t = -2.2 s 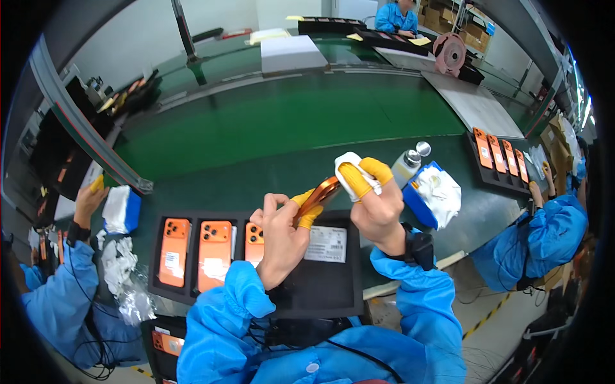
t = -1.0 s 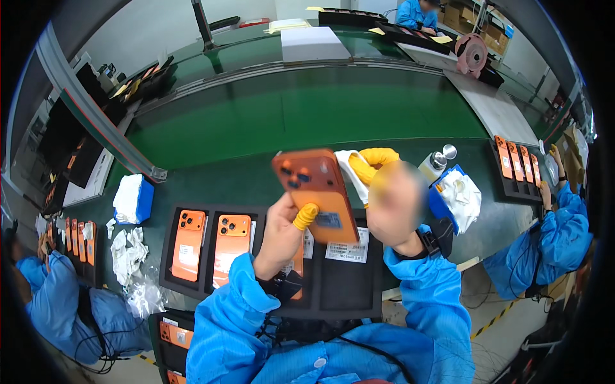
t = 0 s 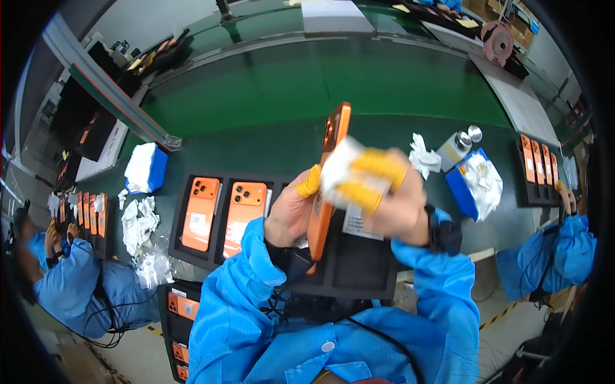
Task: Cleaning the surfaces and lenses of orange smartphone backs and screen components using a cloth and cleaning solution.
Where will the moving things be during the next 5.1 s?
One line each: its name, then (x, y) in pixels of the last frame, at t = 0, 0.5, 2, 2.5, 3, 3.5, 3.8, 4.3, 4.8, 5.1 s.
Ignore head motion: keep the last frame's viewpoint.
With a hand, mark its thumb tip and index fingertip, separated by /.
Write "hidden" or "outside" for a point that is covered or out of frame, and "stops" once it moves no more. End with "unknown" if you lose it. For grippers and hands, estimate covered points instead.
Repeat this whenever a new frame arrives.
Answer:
orange smartphone: (328, 178) (317, 159) (311, 160) (313, 154) (312, 160) (368, 160) (366, 189) (364, 212) stops
white cleaning cloth: (341, 171) (324, 182) (322, 181) (330, 166) (347, 142) (402, 121) (409, 123) (388, 135) (412, 142) (469, 135)
left hand: (305, 166)/(333, 161) (296, 154)/(319, 154) (292, 160)/(317, 150) (295, 160)/(311, 150) (291, 158)/(311, 152) (351, 211)/(345, 189) (362, 214)/(364, 200) (277, 255)/(267, 233) (307, 274)/(272, 248) (311, 273)/(280, 252)
right hand: (354, 199)/(336, 184) (336, 203)/(319, 192) (338, 206)/(319, 187) (340, 190)/(325, 168) (356, 170)/(346, 149) (415, 138)/(408, 107) (416, 141)/(402, 109) (405, 150)/(384, 123) (428, 162)/(414, 138) (475, 150)/(469, 138)

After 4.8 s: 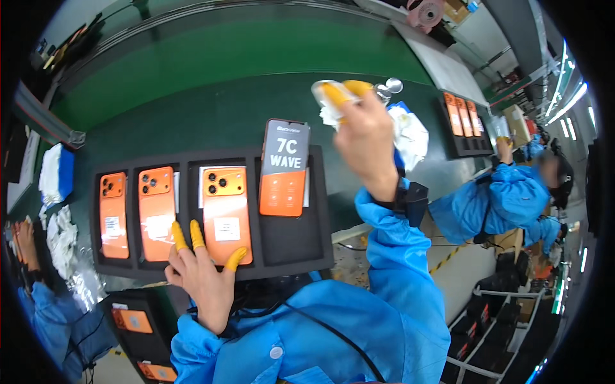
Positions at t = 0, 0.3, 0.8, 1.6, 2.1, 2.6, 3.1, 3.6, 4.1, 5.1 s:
orange smartphone: (227, 215) (227, 215) (205, 173) (220, 170) (215, 168) (208, 174) (202, 134) (183, 134) (184, 145) (171, 130)
white cleaning cloth: (330, 96) (393, 91) (323, 113) (222, 227) (214, 224) (215, 129) (246, 90) (235, 100) (224, 113) (182, 226)
left hand: (235, 254)/(191, 232) (238, 253)/(200, 235) (215, 225)/(200, 217) (219, 236)/(214, 234) (217, 234)/(208, 226) (217, 187)/(202, 185) (184, 157)/(188, 126) (171, 157)/(161, 133) (175, 158)/(169, 135) (158, 151)/(186, 140)
right hand: (349, 117)/(332, 92) (400, 106)/(394, 95) (342, 133)/(324, 112) (249, 242)/(232, 240) (242, 242)/(219, 241) (236, 140)/(211, 128) (265, 125)/(246, 89) (251, 133)/(230, 96) (243, 147)/(214, 121) (217, 223)/(186, 218)

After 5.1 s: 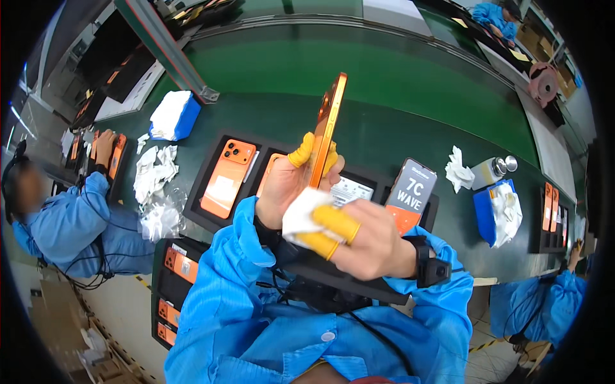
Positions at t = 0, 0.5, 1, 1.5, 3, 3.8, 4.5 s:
orange smartphone: (327, 132) (329, 144) (338, 130) (337, 134) (330, 145) stops
white cleaning cloth: (306, 216) (336, 149) (354, 137) (354, 132) (362, 136) (356, 142) (362, 142)
left hand: (304, 144)/(333, 145) (312, 134)/(338, 139) (309, 139)/(336, 136) (312, 141)/(334, 143) (304, 143)/(327, 142) stops
right hand: (335, 226)/(316, 212) (352, 177)/(334, 156) (353, 174)/(347, 145) (351, 162)/(347, 135) (366, 165)/(364, 130) (367, 174)/(359, 139) (364, 173)/(363, 137)

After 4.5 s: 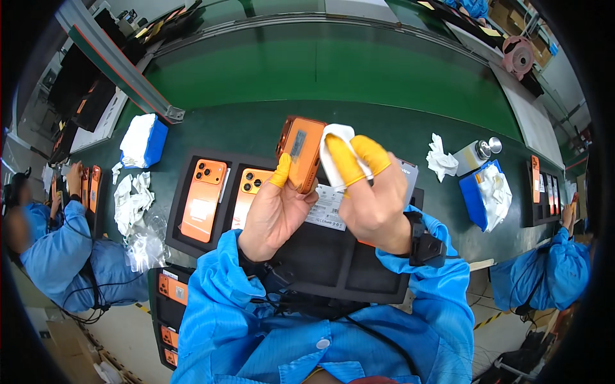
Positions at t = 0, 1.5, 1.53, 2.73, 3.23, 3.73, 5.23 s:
orange smartphone: (301, 152) (302, 150) (302, 149) (275, 147) (284, 158) (348, 164) (380, 210)
white cleaning cloth: (337, 151) (334, 156) (333, 158) (300, 199) (285, 222) (275, 252) (272, 235)
left hand: (278, 157)/(301, 150) (278, 155)/(297, 148) (278, 155)/(296, 148) (269, 152)/(294, 152) (270, 151)/(289, 144) (339, 183)/(313, 187) (295, 217)/(296, 186)
right hand: (343, 182)/(337, 146) (349, 184)/(333, 151) (347, 185)/(331, 153) (319, 227)/(299, 206) (317, 242)/(293, 229) (309, 267)/(294, 256) (289, 249)/(276, 244)

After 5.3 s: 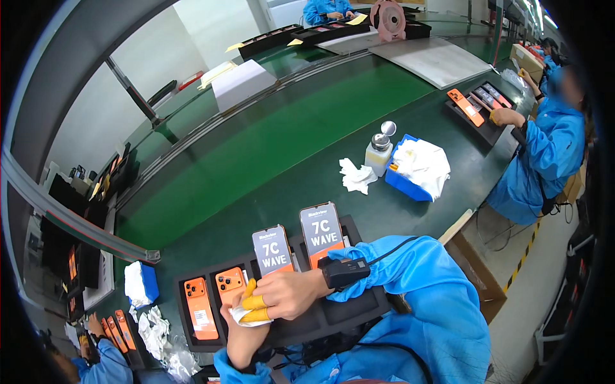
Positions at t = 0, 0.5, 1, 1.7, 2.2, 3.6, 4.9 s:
orange smartphone: (232, 291) (232, 291) (232, 291) (232, 291) (232, 291) (266, 308) (266, 283)
white cleaning cloth: (246, 312) (241, 293) (381, 136) (379, 144) (250, 279) (269, 253) (259, 257)
left hand: (275, 315)/(261, 293) (302, 328)/(289, 316) (332, 328)/(321, 313) (317, 310)/(303, 297) (257, 328)/(239, 320) (270, 334)/(253, 323) (276, 315)/(266, 311)
right hand: (268, 318)/(252, 319) (264, 295)/(248, 292) (389, 154)/(380, 136) (387, 153)/(385, 150) (268, 288)/(251, 279) (289, 256)/(265, 248) (279, 265)/(266, 264)

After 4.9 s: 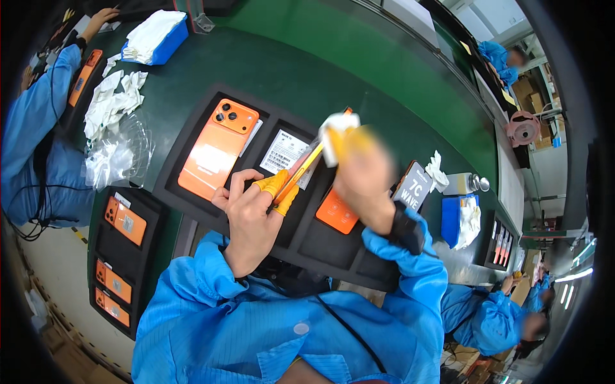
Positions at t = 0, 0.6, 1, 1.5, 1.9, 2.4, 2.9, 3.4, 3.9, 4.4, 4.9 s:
orange smartphone: (307, 161) (315, 150) (305, 156) (307, 141) (342, 100) (326, 109) (338, 156) (336, 172) (305, 182) (316, 123) (325, 137)
white cleaning cloth: (336, 136) (304, 172) (344, 114) (338, 112) (398, 106) (378, 121) (384, 132) (392, 133) (363, 135) (280, 205) (318, 173)
left hand: (278, 199)/(276, 186) (276, 199)/(276, 186) (282, 196)/(273, 184) (302, 146)/(296, 140) (317, 110)/(328, 90) (301, 112)/(315, 93) (328, 145)/(342, 130) (330, 144)/(347, 152) (315, 135)/(333, 141) (305, 121)/(319, 131) (308, 113)/(336, 129)
right hand: (342, 162)/(338, 150) (309, 197)/(306, 184) (350, 137)/(347, 124) (347, 134)/(340, 110) (392, 130)/(403, 96) (374, 151)/(383, 121) (372, 158)/(392, 128) (380, 158)/(399, 126) (357, 181)/(372, 147) (318, 230)/(299, 218) (326, 200)/(321, 181)

